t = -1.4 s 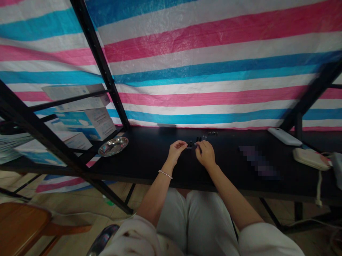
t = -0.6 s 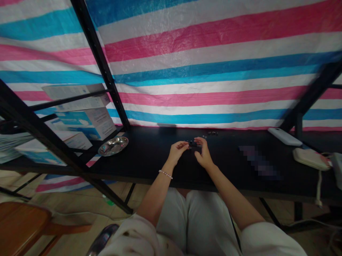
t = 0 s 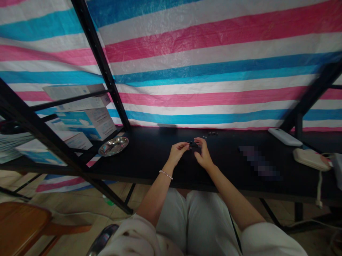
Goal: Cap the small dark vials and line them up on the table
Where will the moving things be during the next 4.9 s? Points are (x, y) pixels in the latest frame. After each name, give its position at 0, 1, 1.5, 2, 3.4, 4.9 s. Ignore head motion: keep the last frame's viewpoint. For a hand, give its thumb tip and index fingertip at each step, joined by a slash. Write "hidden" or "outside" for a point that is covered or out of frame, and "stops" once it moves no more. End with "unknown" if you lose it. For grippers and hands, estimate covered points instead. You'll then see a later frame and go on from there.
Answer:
small dark vial: (191, 144) (192, 145) (191, 145) (191, 145) (192, 148) (181, 145)
left hand: (190, 146)/(190, 145) (191, 147)/(191, 146) (191, 147)/(190, 145) (189, 146)/(189, 144) (194, 151)/(194, 149) (181, 148)/(180, 147)
right hand: (196, 153)/(196, 139) (196, 153)/(195, 140) (195, 149)/(194, 141) (193, 149)/(191, 142) (194, 149)/(195, 140) (203, 145)/(201, 140)

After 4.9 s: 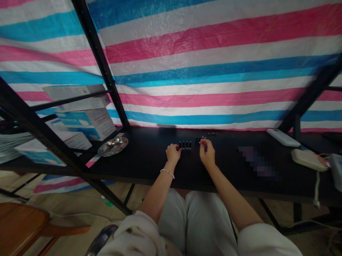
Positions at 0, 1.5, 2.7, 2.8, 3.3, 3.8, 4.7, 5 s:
small dark vial: (197, 142) (197, 142) (197, 142) (197, 142) (199, 138) (190, 129) (189, 144) (190, 144)
left hand: (181, 149)/(179, 148) (175, 143)/(173, 141) (196, 138)/(197, 135) (196, 138)/(196, 136) (199, 138)/(200, 137) (195, 128)/(193, 129) (189, 143)/(189, 143) (189, 144)/(189, 144)
right hand: (202, 145)/(200, 141) (206, 142)/(205, 137) (214, 140)/(216, 137) (213, 140)/(214, 137) (211, 140)/(212, 137) (211, 140)/(211, 138) (199, 144)/(199, 146) (199, 144)/(198, 146)

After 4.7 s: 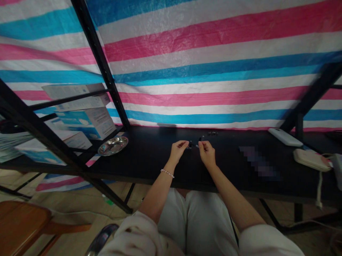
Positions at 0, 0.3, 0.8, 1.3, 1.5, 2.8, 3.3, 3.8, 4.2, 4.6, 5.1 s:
small dark vial: (190, 144) (190, 144) (192, 145) (197, 149) (198, 150) (172, 142) (176, 145) stops
left hand: (189, 143)/(189, 143) (190, 144)/(190, 144) (192, 145)/(192, 145) (197, 151)/(197, 149) (197, 151)/(197, 149) (175, 140)/(174, 140) (178, 149)/(176, 149) (178, 150)/(176, 148) (179, 150)/(177, 148) (175, 145)/(172, 143) (172, 141)/(169, 142)
right hand: (200, 143)/(199, 146) (199, 144)/(198, 146) (200, 143)/(198, 145) (204, 143)/(198, 142) (205, 142)/(199, 142) (207, 142)/(204, 140) unknown

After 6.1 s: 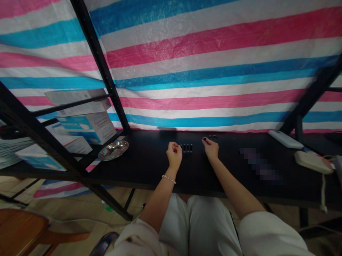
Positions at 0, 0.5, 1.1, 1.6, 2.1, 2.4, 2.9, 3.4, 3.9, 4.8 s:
small dark vial: (205, 140) (193, 146) (191, 147) (189, 147) (191, 146) (191, 146) (193, 148) (193, 148) stops
left hand: (180, 146)/(178, 147) (192, 152)/(193, 145) (192, 152)/(193, 147) (188, 149)/(188, 145) (189, 149)/(188, 146) (189, 149)/(188, 146) (192, 151)/(191, 148) (192, 151)/(191, 148) (191, 150)/(190, 147) (195, 153)/(195, 149)
right hand: (203, 141)/(204, 138) (196, 150)/(192, 143) (194, 152)/(189, 144) (198, 148)/(195, 141) (200, 148)/(197, 141) (199, 148)/(196, 142) (200, 150)/(197, 141) (200, 151)/(196, 142) (196, 152)/(195, 144) (195, 151)/(194, 145)

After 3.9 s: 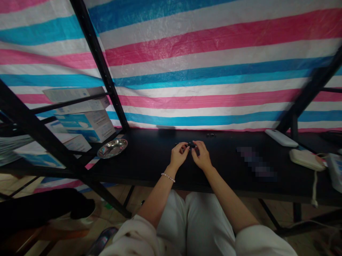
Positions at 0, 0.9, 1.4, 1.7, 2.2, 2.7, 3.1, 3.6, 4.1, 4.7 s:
small dark vial: (191, 145) (193, 147) (193, 149) (173, 143) (171, 146) stops
left hand: (189, 148)/(188, 145) (193, 151)/(193, 147) (194, 152)/(194, 152) (176, 141)/(175, 140) (172, 148)/(172, 147) (172, 150)/(172, 148) (170, 149)/(167, 143) (164, 142)/(165, 148) (162, 140)/(160, 146) (164, 147)/(163, 151)
right hand: (194, 150)/(192, 142) (193, 148)/(192, 143) (195, 148)/(192, 143) (200, 145)/(196, 142) (200, 145)/(196, 143) (200, 145)/(197, 143) (201, 145)/(198, 142) (224, 145)/(232, 137) (229, 141)/(238, 136) (211, 147)/(212, 140)

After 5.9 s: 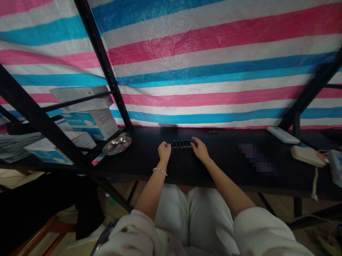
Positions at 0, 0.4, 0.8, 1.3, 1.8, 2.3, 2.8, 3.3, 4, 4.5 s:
left hand: (169, 146)/(167, 149) (168, 146)/(167, 149) (168, 146)/(167, 149) (181, 142)/(178, 148) (191, 143)/(192, 139) (193, 145)/(195, 142) (193, 146)/(193, 143) (191, 144)/(191, 142) (191, 144)/(191, 145) (196, 147)/(196, 146)
right hand: (192, 144)/(191, 138) (192, 144)/(190, 139) (194, 144)/(191, 140) (200, 142)/(199, 138) (197, 143)/(196, 141) (197, 144)/(194, 143) (200, 142)/(199, 140) (199, 143)/(197, 141) (201, 142)/(198, 141) (206, 141)/(203, 141)

